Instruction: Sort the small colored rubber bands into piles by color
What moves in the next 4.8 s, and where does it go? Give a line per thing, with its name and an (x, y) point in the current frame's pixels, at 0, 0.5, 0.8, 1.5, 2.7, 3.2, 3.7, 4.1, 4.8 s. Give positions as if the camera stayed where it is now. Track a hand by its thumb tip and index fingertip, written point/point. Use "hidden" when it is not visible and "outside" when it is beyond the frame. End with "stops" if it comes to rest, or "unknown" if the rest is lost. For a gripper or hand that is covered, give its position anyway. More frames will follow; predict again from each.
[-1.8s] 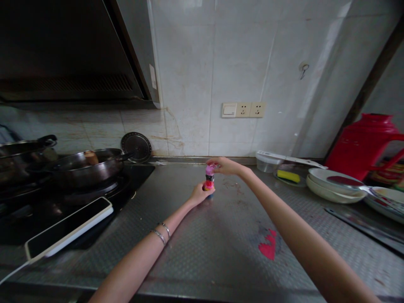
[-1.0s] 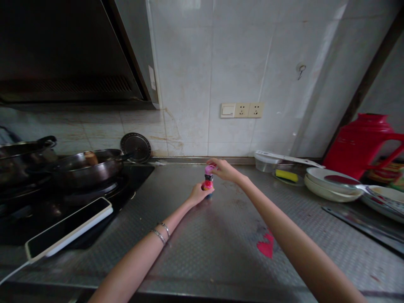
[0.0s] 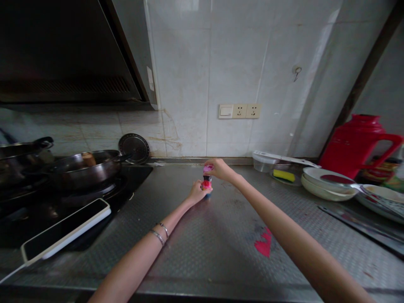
small clear bottle of colored rubber bands: (207, 186) (207, 185) (207, 185) (208, 186) (207, 186) (207, 186) (207, 186) (213, 183) (268, 185)
pink-purple bottle cap with loop: (208, 170) (207, 169) (207, 171) (207, 172) (207, 172) (207, 171) (207, 172) (215, 168) (271, 172)
bunch of small black rubber bands: (207, 178) (207, 178) (207, 179) (207, 178) (207, 180) (206, 179) (210, 177) (214, 175) (269, 179)
right hand: (206, 174)/(204, 167) (207, 175)/(203, 167) (210, 161)/(209, 158) (224, 161)/(217, 161) (219, 163)/(215, 160) (206, 175)/(209, 163) (204, 178)/(212, 163) (212, 178)/(218, 163) (263, 179)/(276, 168)

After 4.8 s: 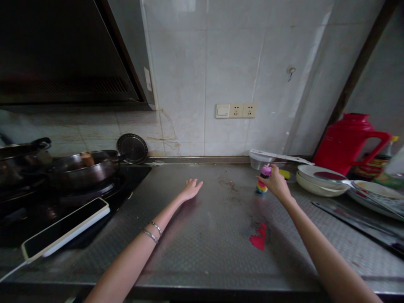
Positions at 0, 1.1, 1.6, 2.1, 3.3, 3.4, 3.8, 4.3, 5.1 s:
right hand: (258, 177)/(271, 166) (241, 185)/(244, 192) (214, 192)/(217, 196) (215, 195)/(216, 196) (230, 173)/(231, 173) (240, 169)/(244, 165) (258, 170)/(284, 163) (255, 179)/(274, 174) (256, 179)/(267, 173)

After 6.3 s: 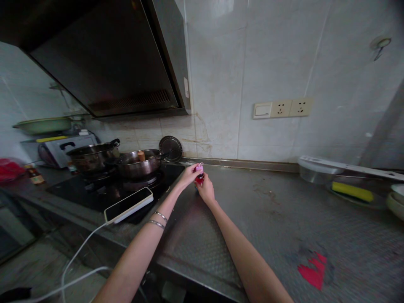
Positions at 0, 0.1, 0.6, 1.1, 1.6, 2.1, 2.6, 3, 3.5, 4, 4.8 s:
pink-purple bottle cap with loop: (199, 168) (198, 169) (199, 170) (196, 169) (197, 169) (197, 168) (197, 168) (197, 168) (197, 168) (187, 207) (183, 229)
left hand: (203, 171)/(203, 164) (201, 171)/(203, 165) (201, 173)/(202, 167) (200, 171)/(196, 167) (184, 163)/(190, 164) (185, 164)/(190, 163) (186, 164)/(189, 162) (186, 163)/(190, 161) (187, 163)/(191, 160) (193, 171)/(193, 168) (185, 233)/(187, 219)

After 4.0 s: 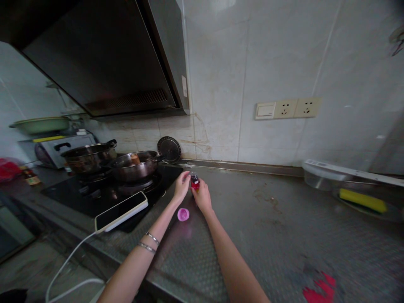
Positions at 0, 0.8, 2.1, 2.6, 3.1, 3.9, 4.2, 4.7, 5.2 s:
small clear bottle of colored rubber bands: (196, 186) (195, 185) (195, 186) (196, 180) (200, 174) (209, 172) (209, 176) (208, 173) (205, 173)
pink-purple bottle cap with loop: (183, 215) (178, 239) (184, 187) stops
bunch of small black rubber bands: (195, 180) (195, 179) (195, 178) (194, 173) (201, 182) (205, 175) (207, 175) (204, 175) (200, 178)
left hand: (190, 176)/(191, 172) (179, 246)/(182, 230) (186, 181)/(188, 175) (182, 175)/(185, 174) (188, 181)/(189, 180) (195, 185)/(196, 183) (193, 182)/(197, 181) (200, 188)/(201, 175) unknown
right hand: (192, 188)/(197, 179) (193, 188)/(197, 179) (192, 192)/(198, 179) (192, 188)/(199, 180) (197, 172)/(202, 164) (212, 166)/(212, 168) (210, 172)/(210, 173) (212, 170)/(211, 171) (209, 169)/(211, 169)

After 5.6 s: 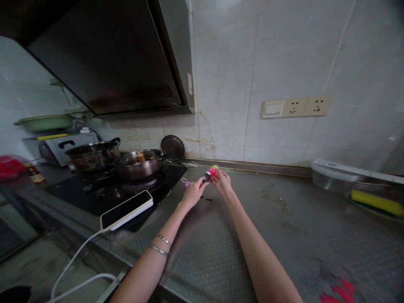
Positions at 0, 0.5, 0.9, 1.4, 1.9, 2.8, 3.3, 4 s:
small clear bottle of colored rubber bands: (211, 173) (214, 171) (212, 170) (213, 167) (211, 166) (204, 176) (200, 180) (205, 179)
bunch of small black rubber bands: (206, 178) (208, 179) (206, 180) (204, 179) (206, 196) stops
left hand: (208, 185)/(207, 180) (206, 186)/(209, 185) (205, 182)/(205, 188) (203, 184)/(204, 185) (200, 188)/(202, 185) (203, 179)/(209, 183) (201, 178)/(206, 182) (208, 181)/(215, 187)
right hand: (216, 169)/(217, 169) (217, 168)/(220, 165) (214, 167)/(218, 162) (214, 165)/(219, 158) (212, 164)/(216, 155) (208, 168)/(209, 164) (210, 191)/(208, 188) (208, 201)/(210, 182)

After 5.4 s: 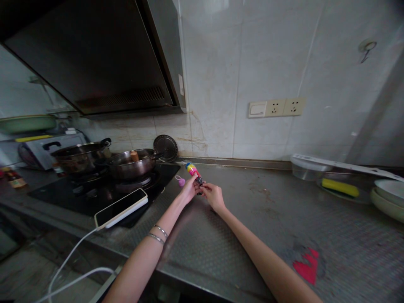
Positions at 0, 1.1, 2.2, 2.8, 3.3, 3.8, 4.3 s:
small clear bottle of colored rubber bands: (194, 173) (194, 172) (194, 175) (192, 171) (194, 169) (202, 165) (204, 165)
left hand: (197, 174)/(202, 178) (197, 174)/(201, 176) (195, 174)/(198, 179) (197, 175)/(197, 175) (197, 177)/(194, 170) stops
right hand: (201, 187)/(200, 187) (198, 191)/(201, 173) (199, 188)/(198, 186) (199, 191)/(201, 189) (200, 193)/(200, 182) (199, 163)/(201, 164) (206, 160)/(206, 161)

